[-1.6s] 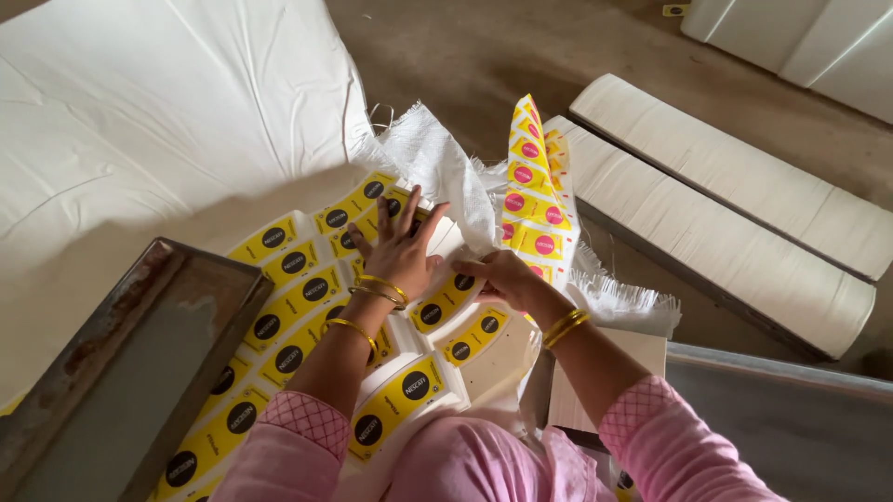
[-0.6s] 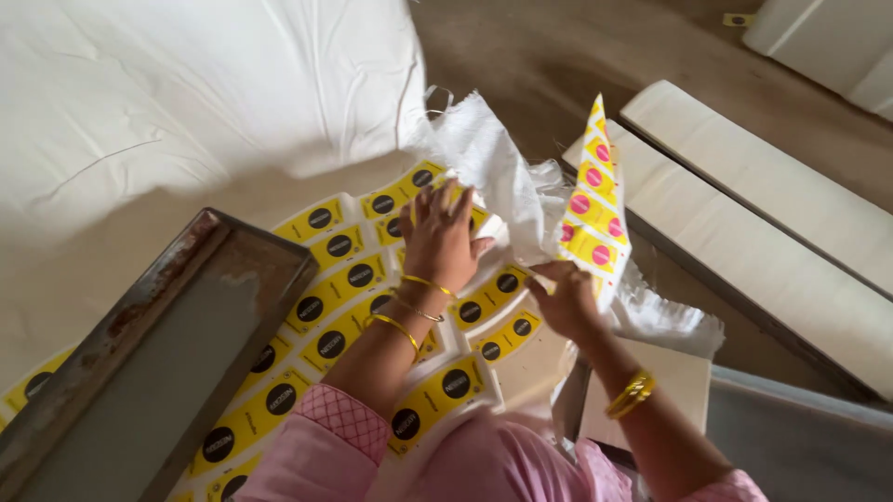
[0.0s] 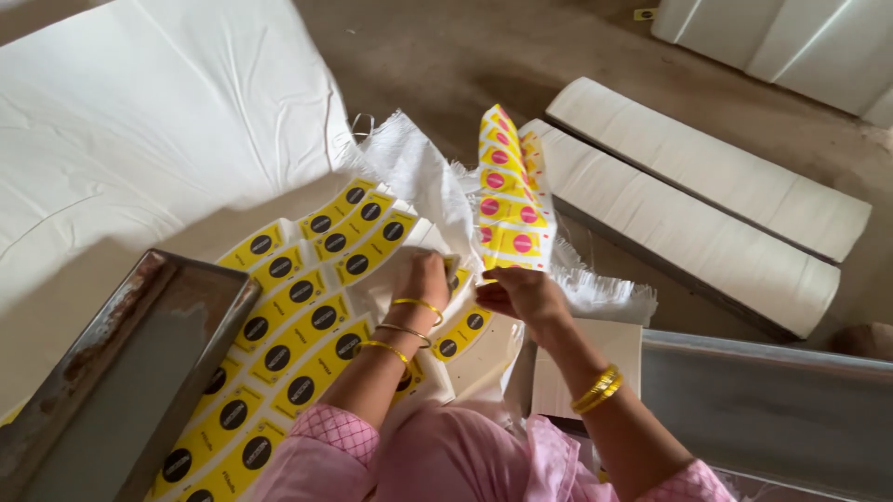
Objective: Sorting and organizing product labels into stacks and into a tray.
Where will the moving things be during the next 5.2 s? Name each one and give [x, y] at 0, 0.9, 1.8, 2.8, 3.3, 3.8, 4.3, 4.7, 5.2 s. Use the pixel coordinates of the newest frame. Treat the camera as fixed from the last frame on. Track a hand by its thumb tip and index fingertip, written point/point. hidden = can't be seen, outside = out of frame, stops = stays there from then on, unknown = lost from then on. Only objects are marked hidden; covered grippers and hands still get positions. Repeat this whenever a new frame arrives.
thin bundle of yellow labels: [453, 279] [427, 293] [540, 280] outside outside [670, 392] [635, 372] [638, 372] hidden
small bundle of yellow labels: hidden hidden hidden [362, 235] [362, 235] [362, 235] [362, 235] [362, 235] [379, 230]
left hand: [444, 273]/[442, 271] [435, 245]/[440, 206] [429, 243]/[433, 203] outside outside [604, 367]/[602, 316] [631, 421]/[640, 363] [519, 292]/[520, 268] [408, 263]/[380, 162]
right hand: [500, 269]/[486, 277] [429, 270]/[433, 278] [546, 282]/[538, 291] outside outside [683, 374]/[683, 367] [644, 339]/[639, 343] [656, 329]/[652, 324] [458, 266]/[454, 255]

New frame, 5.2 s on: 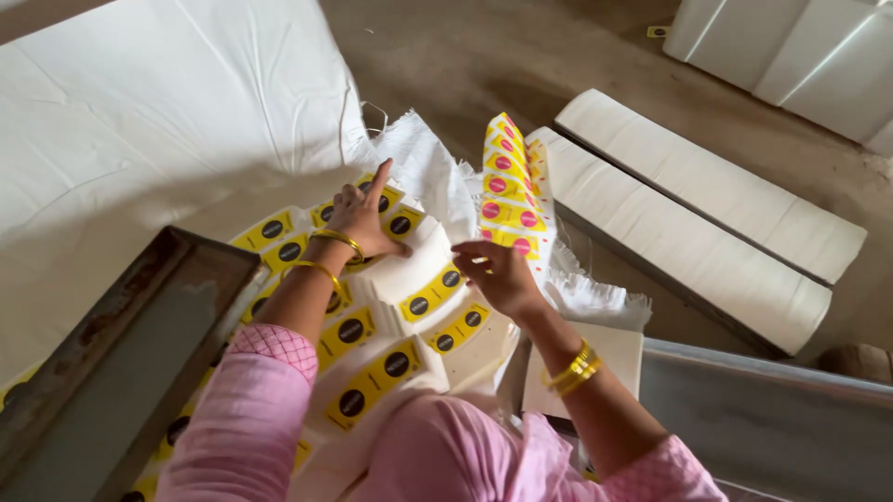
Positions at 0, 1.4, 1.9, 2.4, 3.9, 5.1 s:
small bundle of yellow labels: [384, 223] [383, 189] [370, 204] [501, 321] [397, 484] outside
left hand: [409, 258]/[388, 157] [323, 248]/[303, 216] [325, 251]/[302, 222] [418, 288]/[416, 283] outside/[338, 460] [421, 461]/[417, 427]
right hand: [458, 263]/[455, 252] [368, 205]/[379, 199] [364, 219]/[372, 189] [500, 302]/[504, 300] outside/[417, 477] outside/[464, 468]

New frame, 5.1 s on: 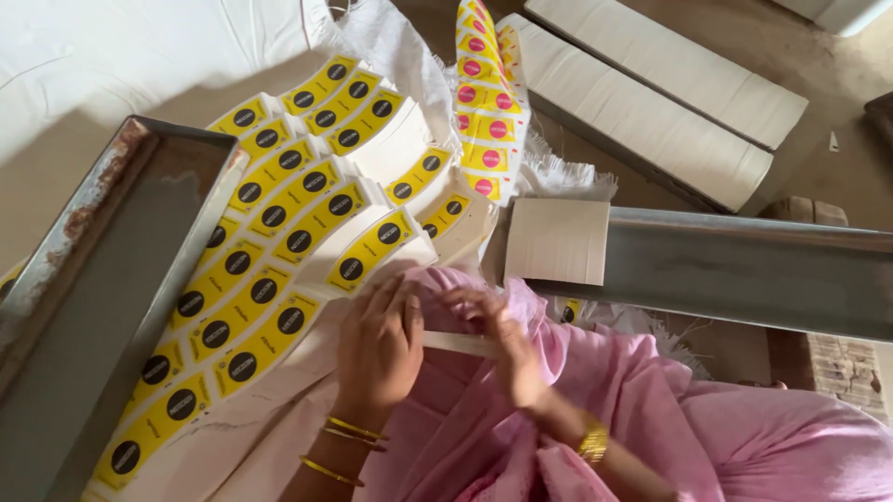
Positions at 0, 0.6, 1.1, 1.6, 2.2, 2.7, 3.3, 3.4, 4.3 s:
small bundle of yellow labels: [449, 343] [456, 298] [599, 240] [593, 259] [593, 258] [593, 242] hidden hidden hidden
left hand: [415, 298]/[409, 277] [432, 296]/[455, 276] [596, 233]/[610, 215] [583, 281]/[601, 236] [610, 309]/[624, 255] [604, 300]/[629, 258] [381, 135]/[345, 84] [386, 136]/[355, 81] [358, 58]/[370, 51]
right hand: [504, 313]/[451, 301] [483, 330]/[467, 296] [603, 252]/[610, 263] [619, 235]/[613, 240] [612, 236]/[602, 240] [614, 240]/[604, 241] [608, 219]/[607, 209] [590, 210]/[586, 202] [410, 39]/[372, 70]

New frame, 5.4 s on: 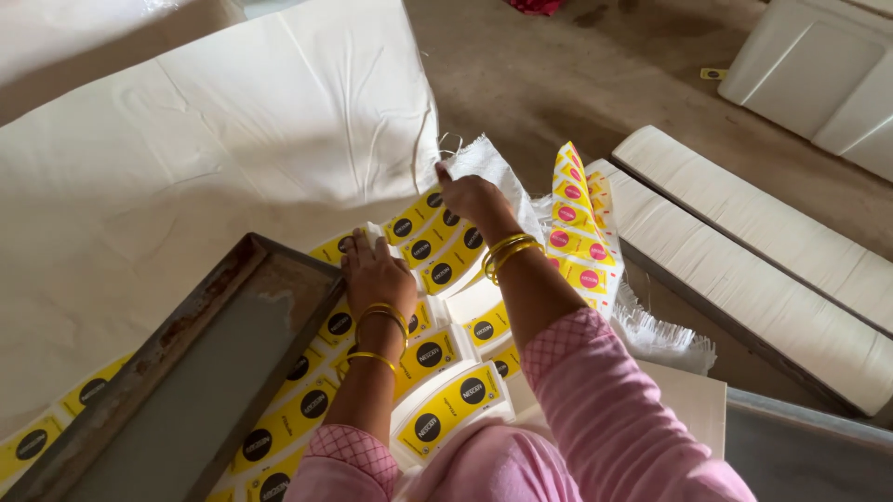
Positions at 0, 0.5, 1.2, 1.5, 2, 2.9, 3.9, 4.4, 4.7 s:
thick bundle of yellow labels: [435, 234] [425, 221] [438, 225] [436, 225] [437, 225] outside outside outside outside
left hand: [396, 258]/[377, 235] [411, 263]/[403, 225] [412, 257]/[406, 224] [410, 254]/[367, 220] [401, 252]/[367, 222] outside outside outside outside
right hand: [435, 165]/[453, 211] [420, 199]/[454, 201] [444, 160]/[466, 188] [432, 181]/[457, 201] [443, 183]/[454, 199] [473, 488]/[487, 470] outside outside outside

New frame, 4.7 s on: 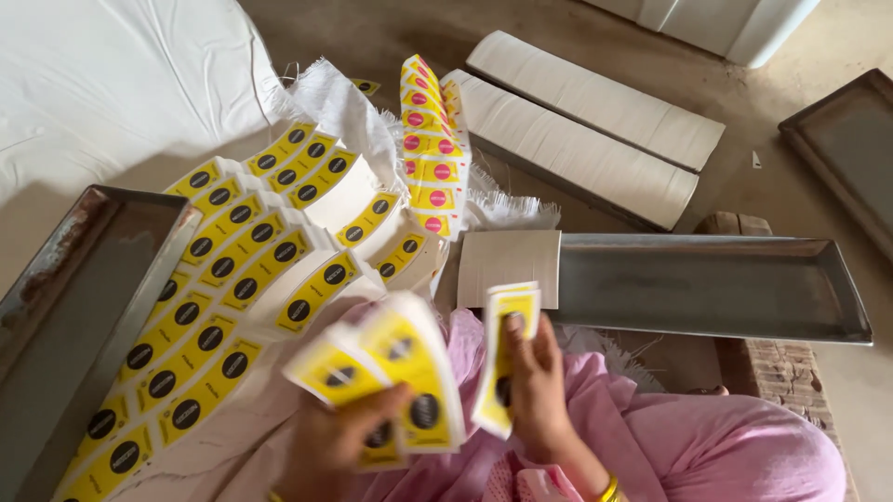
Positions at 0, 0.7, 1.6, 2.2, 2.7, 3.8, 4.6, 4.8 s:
thick bundle of yellow labels: [412, 379] [460, 355] [368, 371] [396, 373] [410, 373] [379, 370] [524, 291] [599, 270]
left hand: [403, 403]/[400, 377] [450, 347]/[434, 365] [376, 413]/[346, 356] [337, 407]/[323, 361] [384, 336]/[371, 304] [281, 391]/[309, 343] [472, 281]/[471, 228] [548, 246]/[548, 208]
right hand: [508, 325]/[497, 325] [501, 336]/[496, 323] [385, 397]/[378, 350] [397, 400]/[399, 341] [495, 319]/[449, 306] [396, 395]/[383, 341] [526, 309]/[541, 278] [598, 271]/[613, 275]

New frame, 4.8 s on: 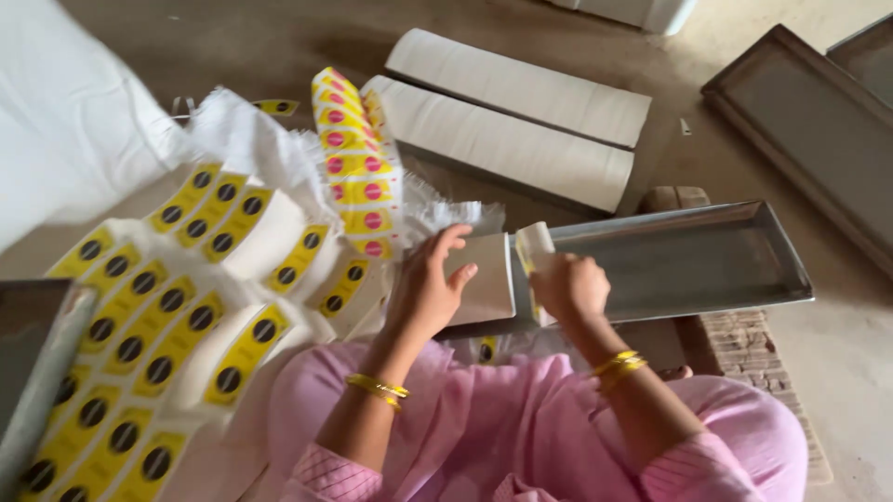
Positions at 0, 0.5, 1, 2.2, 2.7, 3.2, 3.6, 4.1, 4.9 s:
thick bundle of yellow labels: [537, 272] [516, 277] [513, 280] [517, 274] [518, 277] hidden hidden hidden hidden
fanned bundle of yellow labels: [212, 211] [212, 211] [212, 211] [212, 211] [203, 204] [195, 190] [225, 214] [196, 211] [339, 253]
left hand: [471, 267]/[464, 227] [529, 323]/[512, 266] [519, 329]/[518, 258] [537, 326]/[541, 272] [261, 212]/[218, 175] [246, 209]/[224, 200] [172, 250]/[157, 232] [170, 248]/[123, 232] [212, 255]/[215, 243]
right hand: [536, 275]/[552, 276] [534, 256]/[535, 256] [534, 252]/[534, 250] [537, 247]/[524, 250] [529, 236]/[528, 231] [287, 137]/[275, 170] [170, 140]/[220, 160] [146, 175]/[184, 163] [321, 185]/[319, 180]

